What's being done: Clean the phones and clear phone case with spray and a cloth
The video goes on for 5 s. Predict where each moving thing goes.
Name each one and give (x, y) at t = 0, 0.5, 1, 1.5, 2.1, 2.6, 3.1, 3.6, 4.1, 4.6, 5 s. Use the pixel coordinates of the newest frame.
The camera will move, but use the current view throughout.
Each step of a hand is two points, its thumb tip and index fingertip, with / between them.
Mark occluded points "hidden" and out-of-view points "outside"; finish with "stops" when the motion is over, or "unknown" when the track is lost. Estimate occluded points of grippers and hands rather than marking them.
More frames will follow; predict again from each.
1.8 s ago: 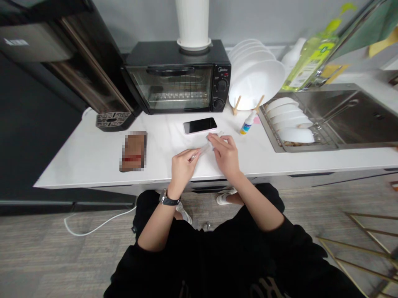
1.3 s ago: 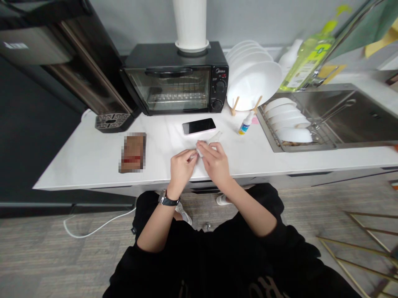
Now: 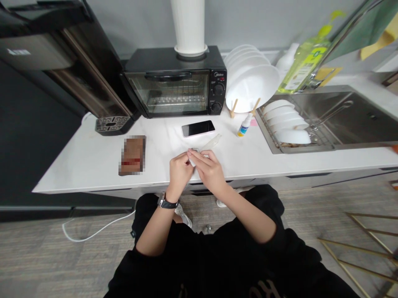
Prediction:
clear phone case: (205, 148) (204, 150) (206, 148) (204, 149) (206, 148) (202, 150) (207, 137) stops
small grey cloth: (193, 158) (217, 142) (194, 159) (216, 139) (193, 159) (215, 143) (220, 134) (199, 142) (212, 138) (200, 143) (214, 139)
left hand: (191, 157)/(195, 164) (199, 156)/(201, 155) (189, 159)/(194, 165) (198, 156)/(201, 155) (190, 160)/(194, 164) (199, 153)/(201, 151) (206, 140)/(211, 136) (200, 142)/(206, 142) (204, 140)/(209, 138) (200, 141)/(203, 146) (204, 142)/(210, 139)
right hand: (197, 163)/(185, 152) (224, 144)/(213, 133) (195, 164)/(184, 153) (221, 143)/(209, 134) (194, 165)/(183, 154) (220, 144)/(210, 135) (230, 141)/(220, 125) (203, 153)/(191, 141) (221, 142)/(208, 129) (205, 152)/(192, 141) (224, 144)/(210, 131)

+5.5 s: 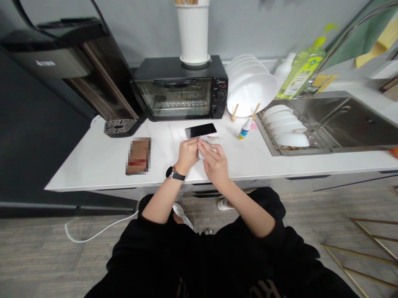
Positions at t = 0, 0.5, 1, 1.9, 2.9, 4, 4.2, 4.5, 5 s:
small grey cloth: (201, 147) (216, 141) (205, 145) (217, 141) (216, 140) (217, 140) (216, 140) (204, 145) (213, 138)
left hand: (201, 144)/(203, 151) (206, 144)/(212, 142) (204, 143)/(207, 148) (206, 143)/(211, 141) (206, 143)/(211, 140) (205, 143)/(211, 140) (205, 142)/(211, 139) (203, 143)/(206, 147) (204, 142)/(209, 144)
right hand: (207, 155)/(195, 141) (224, 147)/(212, 134) (211, 152)/(201, 139) (222, 147)/(213, 133) (222, 144)/(211, 132) (222, 143)/(212, 131) (222, 144)/(212, 131) (209, 150)/(200, 138) (215, 145)/(205, 133)

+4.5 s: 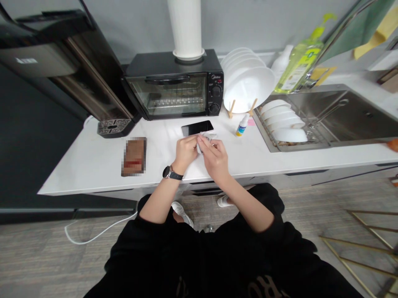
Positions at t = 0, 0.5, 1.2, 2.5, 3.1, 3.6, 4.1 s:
clear phone case: (205, 137) (204, 137) (203, 137) (204, 137) (203, 138) (206, 151) (204, 151)
small grey cloth: (201, 143) (210, 136) (199, 141) (212, 138) (206, 140) (220, 149) (207, 148)
left hand: (200, 141)/(203, 145) (201, 140)/(206, 141) (198, 142)/(200, 147) (201, 141)/(207, 140) (200, 141)/(204, 145) (199, 156)/(199, 156) (197, 158)/(200, 159)
right hand: (206, 148)/(196, 136) (212, 143)/(202, 131) (203, 149)/(190, 138) (216, 143)/(205, 131) (210, 146)/(199, 136) (225, 146)/(222, 142) (210, 153)/(199, 144)

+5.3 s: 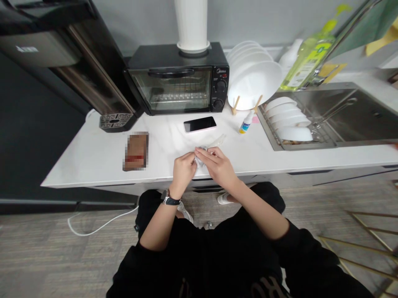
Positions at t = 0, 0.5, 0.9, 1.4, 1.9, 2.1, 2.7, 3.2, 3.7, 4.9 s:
small grey cloth: (200, 157) (220, 141) (198, 160) (220, 141) (199, 160) (214, 147) (195, 161) (224, 140) (196, 160) (198, 160)
left hand: (196, 156)/(200, 160) (202, 156)/(205, 154) (195, 158)/(199, 162) (201, 157)/(206, 154) (195, 158)/(200, 163) (199, 158)/(205, 156) (196, 158)/(201, 161) (200, 158)/(206, 154) (196, 157)/(201, 161) (195, 158)/(200, 162)
right hand: (207, 160)/(193, 150) (223, 145)/(211, 134) (203, 164)/(190, 153) (226, 144)/(214, 133) (205, 164)/(191, 154) (220, 152)/(207, 141) (204, 163)/(191, 151) (231, 143)/(219, 132) (206, 161)/(195, 148) (206, 162)/(192, 152)

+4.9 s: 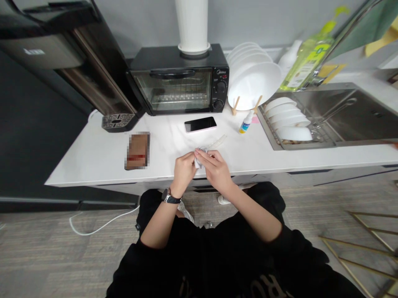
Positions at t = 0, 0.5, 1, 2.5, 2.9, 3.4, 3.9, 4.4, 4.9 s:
clear phone case: (210, 147) (210, 149) (210, 147) (210, 150) (210, 147) (204, 143) (208, 156) stops
small grey cloth: (198, 159) (221, 142) (202, 158) (222, 142) (197, 159) (233, 140) (223, 146) stops
left hand: (196, 157)/(201, 161) (201, 157)/(206, 153) (197, 158)/(202, 160) (201, 157)/(207, 154) (196, 158)/(200, 163) (197, 150)/(193, 142) (206, 162)/(199, 158) (205, 132)/(198, 117) (208, 131)/(207, 117)
right hand: (206, 162)/(193, 151) (226, 146)/(214, 134) (210, 160)/(196, 149) (227, 145)/(215, 134) (204, 164)/(191, 153) (239, 142)/(228, 132) (228, 146)/(217, 141) stops

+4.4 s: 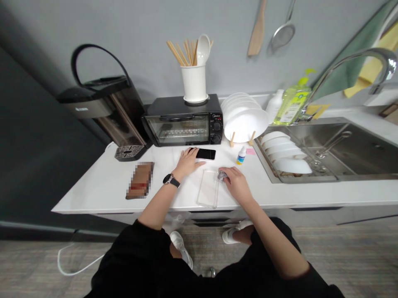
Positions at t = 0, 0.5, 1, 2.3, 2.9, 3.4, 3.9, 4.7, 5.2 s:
small grey cloth: (222, 175) (221, 176) (214, 177) (212, 152) (196, 161) (209, 154) (200, 153) (209, 149) (196, 159)
left hand: (205, 162)/(199, 149) (207, 161)/(206, 149) (198, 145)/(202, 139) (202, 148)/(213, 147) (198, 145)/(209, 145) stops
right hand: (227, 176)/(218, 170) (226, 177)/(216, 172) (218, 177)/(208, 178) (216, 149)/(209, 146) (199, 159)/(191, 158) (213, 154)/(208, 151) (203, 150)/(197, 149) (210, 145)/(207, 145) (197, 156)/(192, 157)

